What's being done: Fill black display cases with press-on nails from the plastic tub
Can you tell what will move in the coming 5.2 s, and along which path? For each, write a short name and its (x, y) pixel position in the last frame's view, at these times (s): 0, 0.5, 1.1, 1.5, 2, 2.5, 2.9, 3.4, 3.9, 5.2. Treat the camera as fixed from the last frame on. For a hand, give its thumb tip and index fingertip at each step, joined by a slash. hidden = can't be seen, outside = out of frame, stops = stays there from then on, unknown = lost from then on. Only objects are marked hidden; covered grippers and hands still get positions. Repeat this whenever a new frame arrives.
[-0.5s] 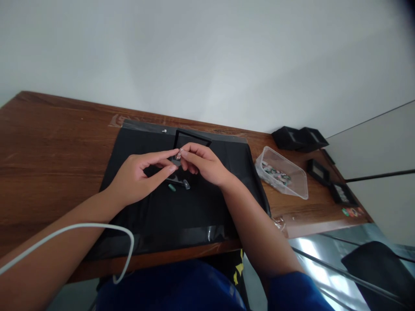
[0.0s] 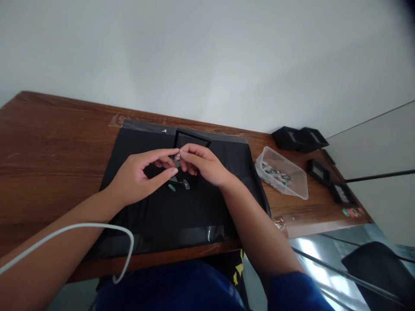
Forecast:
silver-grey press-on nail: (186, 184) (186, 184) (186, 184) (186, 184) (186, 182) (188, 167) (187, 168) (180, 164) (181, 165) (180, 159)
right hand: (173, 153)/(179, 160) (172, 157)/(178, 163) (171, 160)/(177, 166) (185, 189)/(182, 176) (189, 188)/(184, 182) (189, 173)/(187, 167) (190, 173)/(187, 167) (184, 170)/(182, 164) (183, 170)/(180, 162) (180, 161)/(182, 162)

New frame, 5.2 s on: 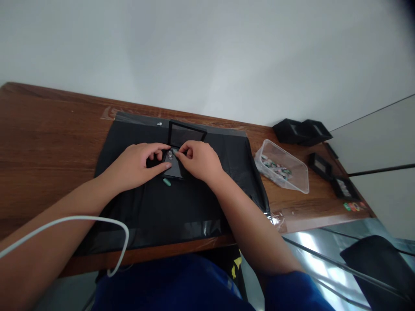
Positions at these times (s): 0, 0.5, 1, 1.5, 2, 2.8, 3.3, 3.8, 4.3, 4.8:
silver-grey press-on nail: (175, 152) (170, 151) (165, 151) (167, 146) (167, 147) (169, 154) (160, 144) (160, 149) (163, 152) hidden
left hand: (172, 163)/(170, 152) (169, 154)/(171, 146) (165, 153)/(164, 156) (165, 150)/(165, 150) (167, 149)/(167, 150) (168, 158)/(166, 156) (158, 145)/(155, 145) (160, 145)/(156, 149) (164, 146)/(160, 154) (161, 152)/(165, 154)
right hand: (176, 155)/(178, 156) (160, 154)/(171, 158) (164, 154)/(166, 165) (164, 155)/(170, 158) (162, 156)/(174, 151) (162, 158)/(175, 156) (167, 153)/(159, 147) (170, 154)/(156, 154) (170, 155)/(156, 156) (166, 158)/(155, 159)

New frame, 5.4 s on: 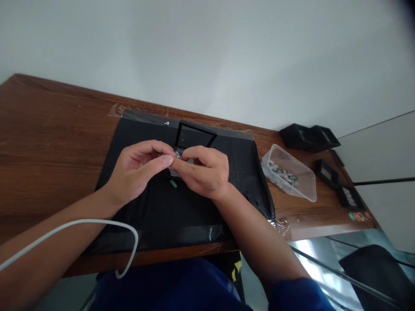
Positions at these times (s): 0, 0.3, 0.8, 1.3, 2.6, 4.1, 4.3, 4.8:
silver-grey press-on nail: hidden hidden (151, 184) (151, 184) (150, 186) (161, 187) (162, 184) (170, 153)
left hand: (175, 157)/(173, 159) (175, 156)/(174, 158) (169, 148)/(174, 160) (153, 187)/(154, 176) (147, 186)/(148, 184) (155, 186)/(154, 187) (158, 182)/(153, 183) (171, 159)/(161, 160)
right hand: (174, 160)/(164, 161) (175, 161)/(162, 161) (176, 158)/(165, 156) (185, 149)/(178, 147) (169, 165)/(166, 160) (159, 170)/(157, 167) (160, 169)/(159, 166) (167, 159)/(165, 148)

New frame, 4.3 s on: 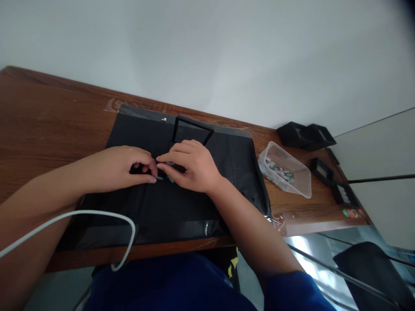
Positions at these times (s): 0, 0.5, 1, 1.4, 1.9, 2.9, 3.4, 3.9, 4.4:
silver-grey press-on nail: (159, 178) (166, 145) (167, 150) (168, 153) (179, 152) (180, 156) (180, 154) (180, 152) (180, 150)
left hand: (155, 178)/(150, 179) (168, 154)/(158, 155) (173, 153)/(165, 155) (169, 154)/(162, 156) (173, 156)/(169, 148) (176, 160)/(173, 153) (174, 157)/(176, 148) (175, 153)/(172, 147) (172, 154)/(170, 147)
right hand: (156, 164)/(156, 161) (164, 153)/(162, 142) (165, 153)/(158, 148) (165, 153)/(157, 146) (179, 156)/(178, 148) (179, 163)/(178, 153) (178, 161)/(178, 152) (181, 158)/(179, 151) (176, 159)/(178, 150)

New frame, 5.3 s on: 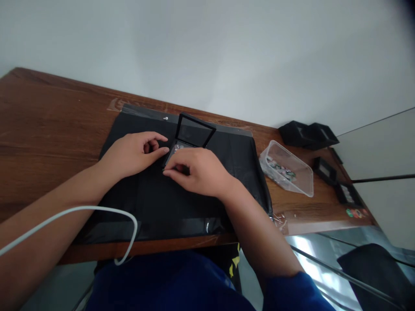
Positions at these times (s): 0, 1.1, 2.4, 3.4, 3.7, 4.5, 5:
left hand: (168, 150)/(166, 145) (164, 148)/(162, 146) (167, 151)/(165, 147) (166, 150)/(165, 147) (167, 151)/(166, 148) (167, 151)/(166, 142) (169, 155)/(167, 153)
right hand: (168, 170)/(168, 175) (192, 151)/(187, 131) (199, 153)/(189, 140) (186, 157)/(190, 143) (189, 152)/(190, 131) (189, 147)/(189, 127) (290, 136)/(279, 149)

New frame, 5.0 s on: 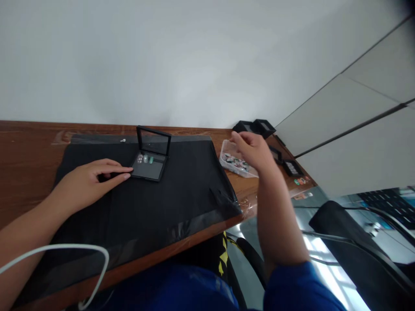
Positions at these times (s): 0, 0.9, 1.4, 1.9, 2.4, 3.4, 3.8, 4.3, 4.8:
pale pink press-on nail: hidden hidden hidden hidden hidden (238, 153) (237, 148) (235, 145) (226, 146)
right hand: (230, 135)/(228, 146) (234, 160)/(227, 155) (231, 154)/(224, 149) (233, 156)/(229, 155) (236, 158)/(233, 156) (237, 154)/(236, 156) (235, 148)/(236, 147) (236, 147)/(236, 140) (228, 149)/(225, 147)

